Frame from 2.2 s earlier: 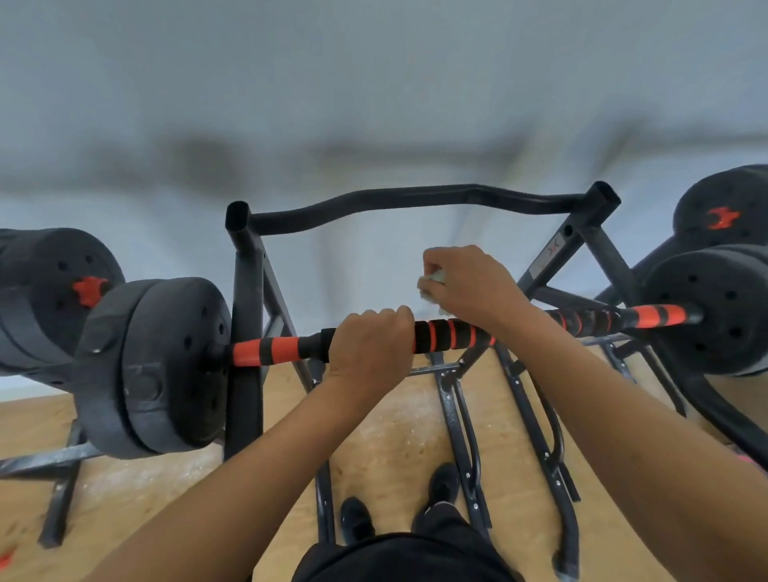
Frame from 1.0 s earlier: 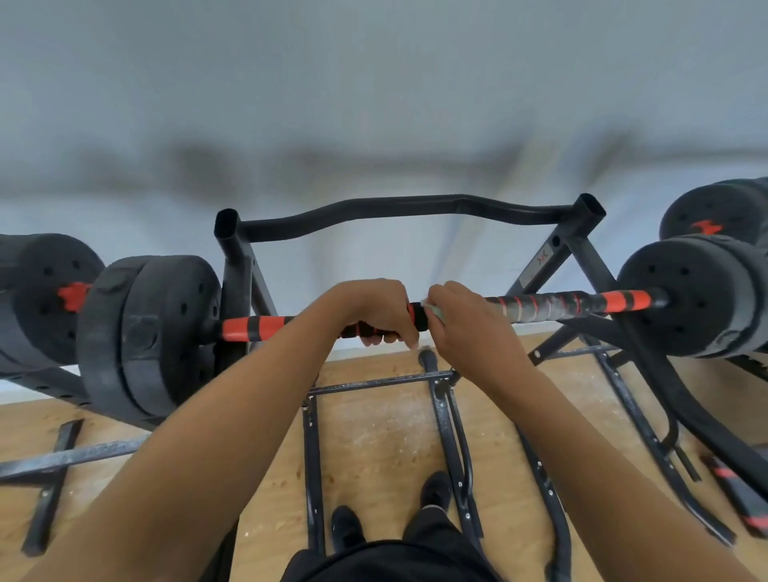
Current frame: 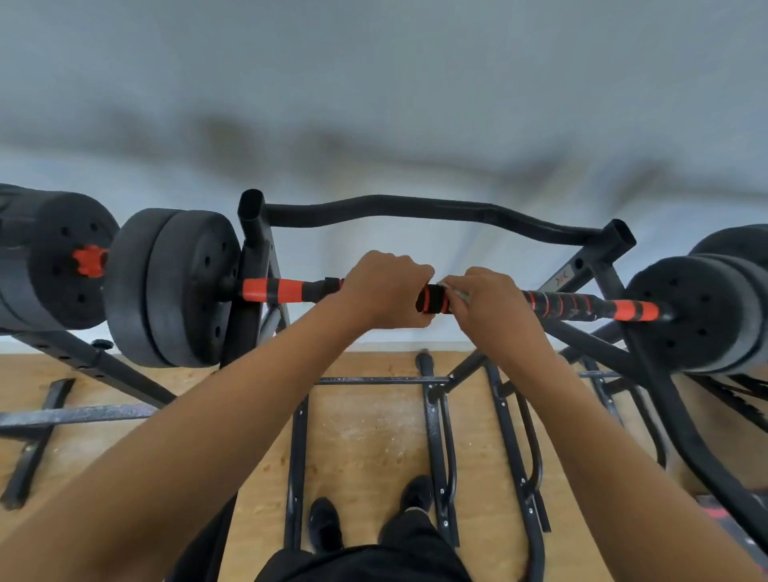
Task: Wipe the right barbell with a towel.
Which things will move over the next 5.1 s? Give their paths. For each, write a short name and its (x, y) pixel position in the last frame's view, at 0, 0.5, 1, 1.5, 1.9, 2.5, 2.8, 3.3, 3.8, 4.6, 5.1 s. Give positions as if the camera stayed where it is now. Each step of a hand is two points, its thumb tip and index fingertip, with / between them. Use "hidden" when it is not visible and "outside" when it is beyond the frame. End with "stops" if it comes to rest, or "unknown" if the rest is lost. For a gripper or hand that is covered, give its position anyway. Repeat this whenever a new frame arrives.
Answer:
small green striped towel: (458, 294) (462, 292) (465, 290) (453, 272) (455, 278) (477, 294) (467, 298) (463, 302) (461, 302) (466, 336) (458, 333)
barbell with black and red foam grip and black plates: (442, 299) (442, 286) (449, 287) (452, 297) (454, 298) (453, 302) (447, 302) (451, 310) (458, 324) (465, 348) (468, 359)
left hand: (429, 309)/(417, 285) (416, 310)/(403, 299) (414, 302)/(408, 291) (416, 288)/(411, 281) (433, 312)/(416, 304) (428, 308)/(418, 296) (427, 307)/(415, 297) (433, 324)/(420, 298) (428, 326)/(421, 310) (441, 360)/(432, 341) (430, 356)/(428, 360)
right hand: (448, 286)/(445, 295) (457, 301)/(444, 275) (463, 291)/(467, 283) (453, 262)/(459, 266) (457, 278)/(462, 274) (468, 294)/(476, 298) (464, 287)/(470, 286) (464, 291)/(469, 292) (464, 297)/(467, 296) (476, 327)/(478, 325) (470, 325)/(470, 329)

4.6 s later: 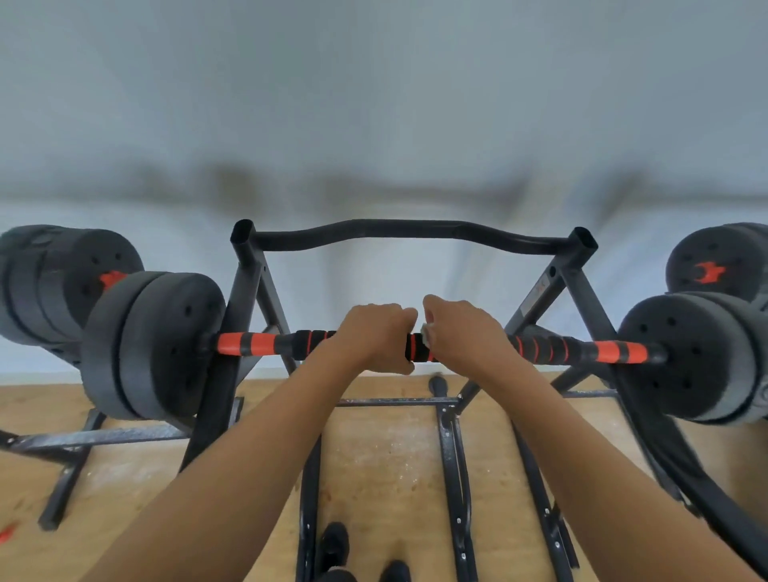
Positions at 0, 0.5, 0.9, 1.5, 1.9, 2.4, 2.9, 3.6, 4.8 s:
small green striped towel: (425, 334) (418, 332) (436, 364) (448, 330) (448, 354) (451, 335) (460, 342) (457, 322) (446, 291)
barbell with black and red foam grip and black plates: (428, 347) (429, 356) (430, 359) (438, 366) (434, 359) (435, 360) (436, 344) (433, 333) (431, 317)
left hand: (407, 358)/(398, 341) (397, 355)/(391, 357) (402, 361)/(389, 358) (404, 366)/(393, 366) (404, 379)/(392, 368) (415, 358)/(409, 364) (433, 366)/(427, 348) (436, 363)/(418, 351) (410, 317)/(402, 317)
right hand: (433, 325)/(434, 323) (428, 324)/(428, 327) (434, 347)/(441, 347) (436, 332)/(438, 335) (459, 363)/(450, 353) (443, 327)/(446, 330) (462, 341)/(455, 330) (473, 360)/(451, 319) (448, 298)/(444, 281)

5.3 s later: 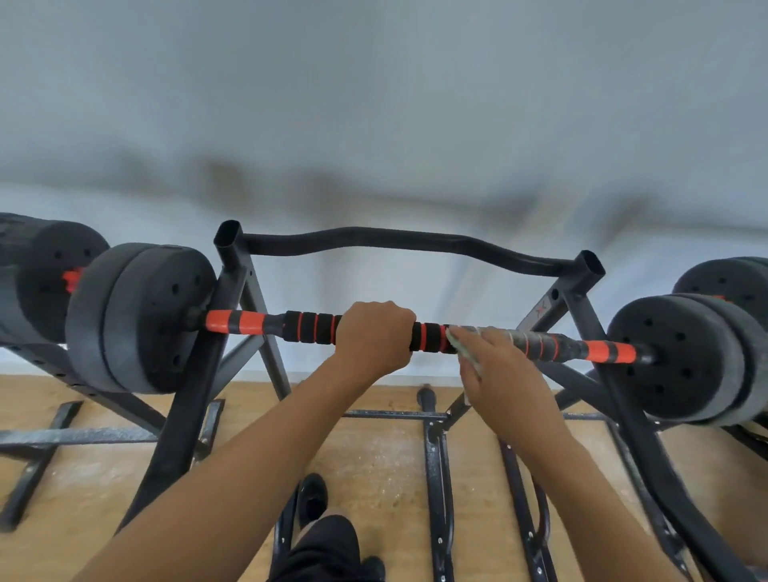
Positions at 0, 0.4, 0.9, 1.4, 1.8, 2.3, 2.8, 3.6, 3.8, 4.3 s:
small green striped towel: (462, 349) (470, 360) (480, 374) (461, 319) (464, 327) (463, 326) (468, 329) (455, 315) (451, 298) (445, 284)
barbell with black and red foam grip and black plates: (424, 337) (423, 341) (425, 341) (427, 336) (429, 330) (427, 324) (428, 325) (429, 323) (420, 308) (417, 308)
left hand: (404, 337)/(399, 330) (401, 336)/(396, 329) (396, 348)/(395, 330) (435, 346)/(423, 331) (424, 332)/(418, 323) (433, 344)/(415, 330) (427, 340)/(420, 323) (419, 341)/(417, 330) (419, 321)/(415, 311) (421, 305)/(415, 302)
right hand: (464, 353)/(453, 316) (456, 342)/(453, 338) (472, 372)/(457, 356) (451, 313)/(456, 312) (461, 332)/(461, 323) (457, 324)/(464, 319) (463, 320)/(464, 319) (464, 325)/(458, 313) (460, 310)/(453, 296) (453, 290)/(447, 284)

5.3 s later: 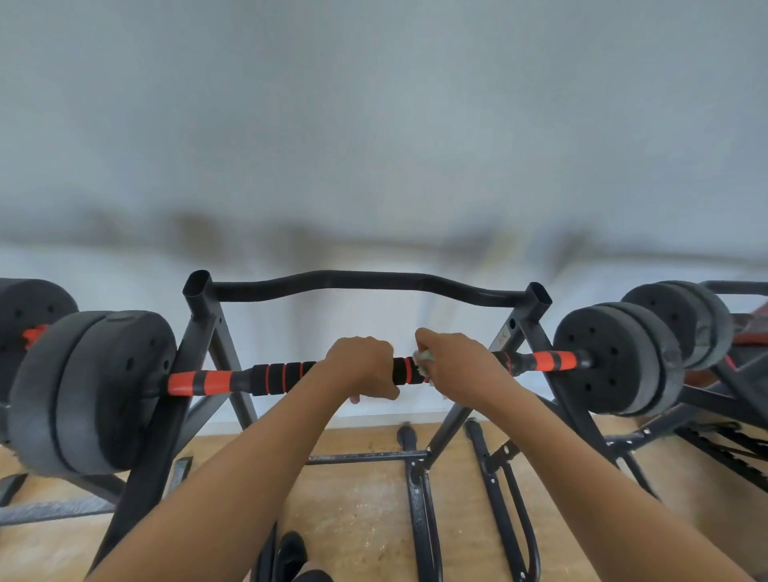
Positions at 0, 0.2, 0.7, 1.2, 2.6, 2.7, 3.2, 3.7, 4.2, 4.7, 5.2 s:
small green striped towel: (422, 360) (423, 364) (440, 331) (416, 376) (454, 364) (446, 362) (457, 381) (473, 414) (488, 427) (446, 444) (449, 473)
barbell with black and red foam grip and black plates: (396, 371) (394, 373) (394, 383) (392, 386) (401, 400) stops
left hand: (393, 385)/(386, 367) (388, 376)/(383, 367) (401, 388)/(393, 372) (393, 390)/(385, 381) (455, 353)/(447, 355) (436, 332)/(434, 338) (441, 344)/(451, 364) (454, 433)/(452, 407) (469, 437)/(473, 452) (458, 440)/(440, 450) (471, 448)/(426, 419)
right hand: (430, 364)/(425, 352) (432, 373)/(423, 355) (425, 328)/(433, 323) (450, 409)/(418, 376) (475, 337)/(461, 335) (479, 338)/(463, 339) (496, 339)/(480, 358) (471, 340)/(469, 356) (505, 331)/(509, 335) (437, 475)/(447, 430) (465, 447)/(450, 436)

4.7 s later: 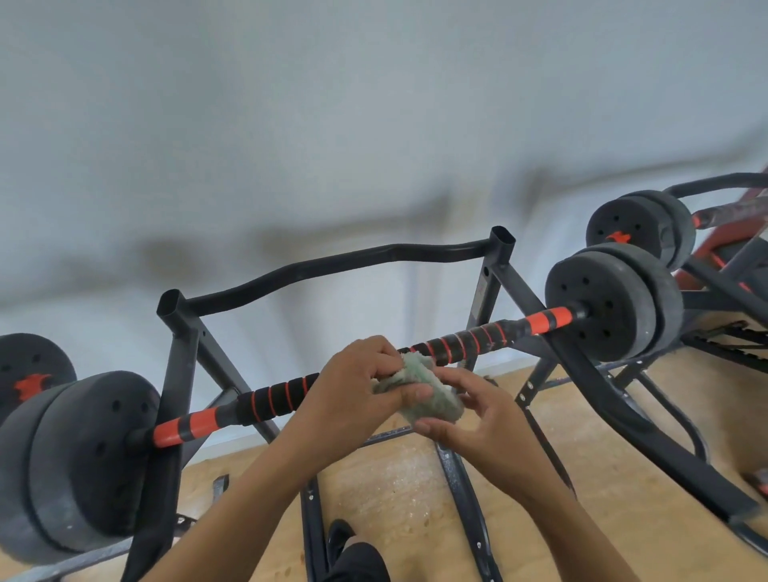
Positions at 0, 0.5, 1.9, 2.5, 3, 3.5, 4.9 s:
small green striped towel: (420, 389) (429, 415) (438, 339) (441, 336) (429, 332) (438, 341) (445, 369)
barbell with black and red foam grip and black plates: (386, 366) (386, 366) (402, 364) (390, 362) (387, 372) (392, 375) (390, 383)
left hand: (429, 383)/(414, 396) (442, 387)/(399, 372) (407, 366)/(397, 368) (412, 368)/(400, 360) (392, 371)/(396, 376) (415, 371)/(403, 373) (415, 381)/(403, 383)
right hand: (415, 418)/(422, 377) (438, 387)/(428, 383) (434, 339)/(440, 348) (430, 344)/(432, 337) (424, 334)/(433, 335) (432, 348)/(440, 347) (440, 375)/(444, 369)

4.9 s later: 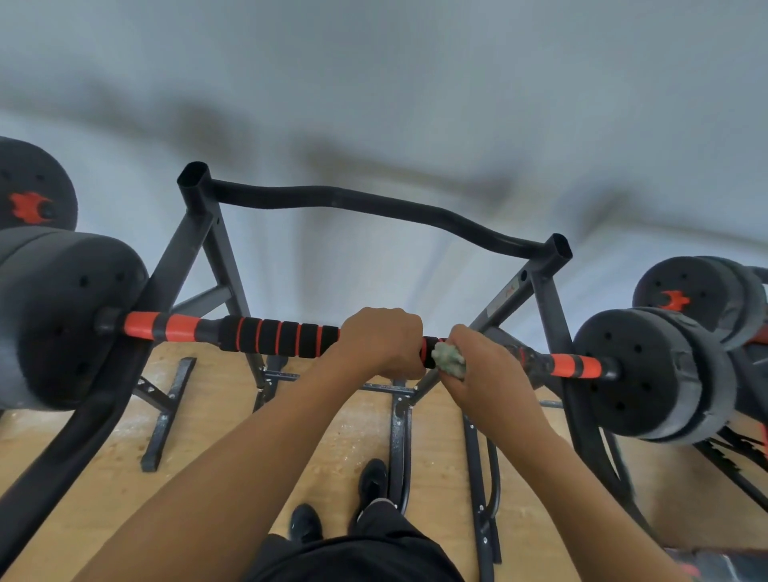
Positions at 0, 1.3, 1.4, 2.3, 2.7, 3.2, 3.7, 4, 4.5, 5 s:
small green striped towel: (449, 359) (445, 375) (450, 383) (463, 352) (438, 338) (462, 369) (452, 365) (460, 410) (456, 384) (451, 380)
barbell with black and red foam grip and black plates: (386, 348) (383, 356) (386, 355) (389, 365) (384, 368) (391, 375) (393, 386) (397, 395) (398, 406) (396, 402)
left hand: (412, 356)/(400, 353) (414, 382)/(402, 371) (414, 383)/(400, 371) (410, 361)/(406, 368) (398, 376)/(401, 382) (414, 378)/(406, 378) (416, 390)/(416, 392) (417, 403)/(404, 405) (419, 396)/(410, 412) (418, 395)/(408, 410)
right hand: (441, 362)/(448, 358) (450, 378)/(447, 379) (450, 386)/(447, 386) (441, 355)/(450, 369) (447, 343)/(442, 349) (451, 378)/(466, 382) (448, 370)/(459, 379) (459, 414)/(468, 415) (463, 389)/(464, 399) (451, 381)/(456, 389)

